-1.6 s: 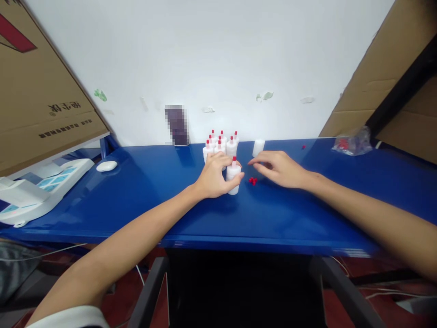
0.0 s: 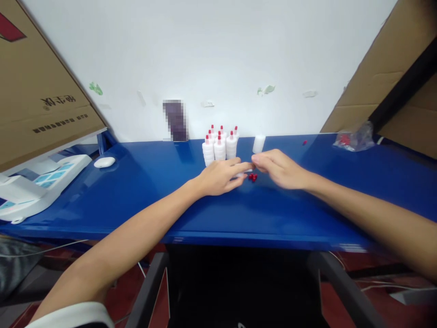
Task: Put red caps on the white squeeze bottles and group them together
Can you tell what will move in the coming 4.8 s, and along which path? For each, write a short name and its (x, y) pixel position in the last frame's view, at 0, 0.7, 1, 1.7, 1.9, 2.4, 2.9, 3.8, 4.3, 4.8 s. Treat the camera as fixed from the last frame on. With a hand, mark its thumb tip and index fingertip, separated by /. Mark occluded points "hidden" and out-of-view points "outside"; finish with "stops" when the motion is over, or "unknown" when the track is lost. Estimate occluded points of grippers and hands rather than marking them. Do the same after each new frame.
white nozzle lid: hidden hidden hidden hidden (237, 170) (260, 152) (265, 152) stops
left hand: (243, 176)/(251, 170) (241, 175)/(244, 169) (241, 175)/(244, 169) (243, 176)/(245, 169) (248, 179)/(249, 166) (238, 163)/(241, 168) (246, 170)/(241, 174) (243, 174)/(243, 174) stops
right hand: (250, 156)/(267, 169) (255, 172)/(261, 173) (259, 167)/(260, 171) (255, 169)/(259, 176) (252, 164)/(254, 169) (266, 147)/(272, 157) (271, 147)/(272, 154) (242, 170)/(250, 176) (256, 159)/(269, 167) (253, 158)/(262, 166)

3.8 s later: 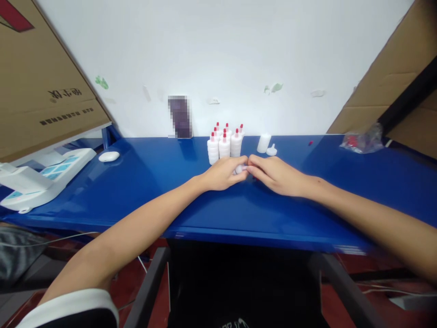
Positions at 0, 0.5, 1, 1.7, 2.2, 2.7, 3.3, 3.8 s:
red-tipped stack of white nozzle lids: (238, 169) (236, 168) (236, 170) (237, 171) (237, 171) (237, 171) (230, 158) (235, 164)
small red cap: (249, 167) hidden hidden (261, 167) (264, 173) (261, 175) hidden hidden
left hand: (248, 172)/(248, 173) (243, 170)/(249, 170) (245, 172)/(250, 170) (244, 174)/(249, 172) (245, 174)/(247, 173) (246, 174)/(251, 168) (234, 156)/(231, 169) (237, 167)/(239, 164)
right hand: (248, 168)/(255, 174) (262, 157)/(275, 166) (258, 156)/(267, 164) (258, 166)/(269, 171) (268, 176)/(271, 177) (257, 168)/(260, 172) (285, 139)/(288, 147) (278, 142)/(278, 145)

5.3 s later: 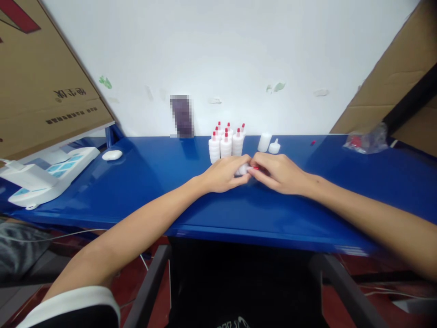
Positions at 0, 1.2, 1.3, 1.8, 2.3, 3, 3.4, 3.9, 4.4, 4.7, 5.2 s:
small red cap: (255, 168) hidden hidden (264, 169) (263, 172) hidden hidden hidden hidden hidden hidden
right hand: (251, 171)/(256, 174) (264, 159)/(283, 168) (264, 158)/(284, 167) (263, 167)/(273, 171) (262, 168)/(272, 173) (262, 167)/(264, 169) (265, 168)/(262, 169) (266, 168)/(263, 169) (269, 171)/(259, 170) (267, 174)/(258, 175) (257, 168)/(261, 173)

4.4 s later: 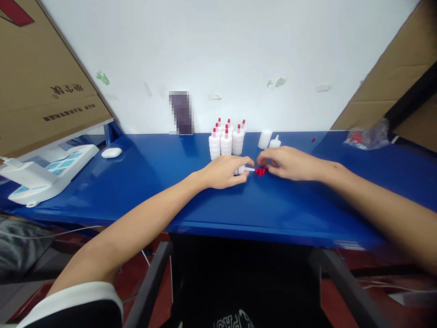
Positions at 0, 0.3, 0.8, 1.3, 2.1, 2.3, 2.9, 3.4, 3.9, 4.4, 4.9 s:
white nozzle lid: hidden hidden (244, 167) (286, 123) (276, 137) stops
small red cap: hidden hidden hidden hidden (247, 166) (247, 163) (255, 160) (259, 160) (262, 159) (262, 166) (264, 169)
left hand: (246, 175)/(253, 168) (246, 175)/(254, 169) (252, 171)/(256, 164) (251, 165)/(243, 173) (242, 167)/(240, 176) (243, 165)/(244, 173) (251, 170)/(252, 164) (246, 166)/(248, 166) (247, 171)/(248, 172) stops
right hand: (270, 167)/(259, 167) (267, 170)/(258, 172) (257, 165)/(261, 170) (295, 122)/(296, 131) (283, 133)/(283, 137) (283, 132)/(284, 136) (250, 165)/(255, 165) (257, 158)/(267, 167) (265, 161)/(263, 162) (268, 168)/(264, 167) (269, 170)/(269, 172)

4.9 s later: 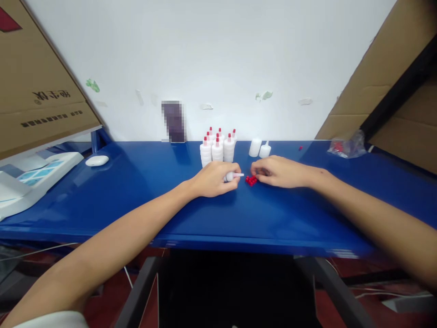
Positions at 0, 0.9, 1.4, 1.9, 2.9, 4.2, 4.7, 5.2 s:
white nozzle lid: hidden hidden (233, 173) (234, 170) (267, 144) stops
left hand: (238, 179)/(238, 180) (238, 181)/(238, 182) (244, 179)/(245, 168) (244, 177)/(244, 150) (236, 177)/(238, 179) (245, 183)/(233, 183) (238, 179)/(235, 178) (238, 176)/(238, 177)
right hand: (259, 179)/(259, 181) (251, 176)/(254, 181) (244, 174)/(250, 183) (243, 168)/(247, 174) (273, 140)/(270, 141) (232, 187)/(244, 188) (240, 178)/(247, 180) (241, 179)/(251, 182)

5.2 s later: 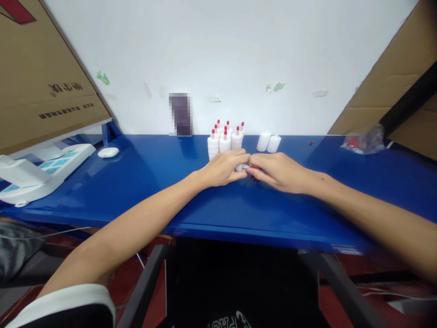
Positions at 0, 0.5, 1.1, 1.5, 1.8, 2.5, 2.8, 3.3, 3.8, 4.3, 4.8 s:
red-tipped stack of white nozzle lids: (240, 168) (243, 166) (236, 164) (235, 165) (236, 170) (238, 168) (287, 123) (277, 132) stops
small red cap: (251, 168) (253, 166) (264, 165) (264, 171) (263, 173) hidden hidden hidden hidden hidden hidden
red-tipped stack of white nozzle lids: (225, 144) (225, 144) (225, 144) (225, 144) (225, 144) (225, 144) (226, 143) (227, 152) (238, 165) stops
left hand: (246, 170)/(246, 171) (245, 167)/(247, 167) (243, 167)/(247, 168) (243, 169)/(245, 173) (241, 174)/(242, 175) (249, 174)/(247, 168) (232, 146)/(229, 127) (229, 148)/(228, 143) (246, 160)/(241, 155) (250, 164)/(243, 155) (249, 165)/(243, 157)
right hand: (249, 171)/(259, 176) (252, 166)/(265, 173) (264, 168)/(269, 168) (266, 173)/(268, 173) (267, 174)/(266, 175) (249, 172)/(254, 176) (297, 123)/(293, 129) (284, 127)/(284, 132) (283, 127)/(284, 132) (282, 128)/(284, 133) (283, 128)/(280, 129)

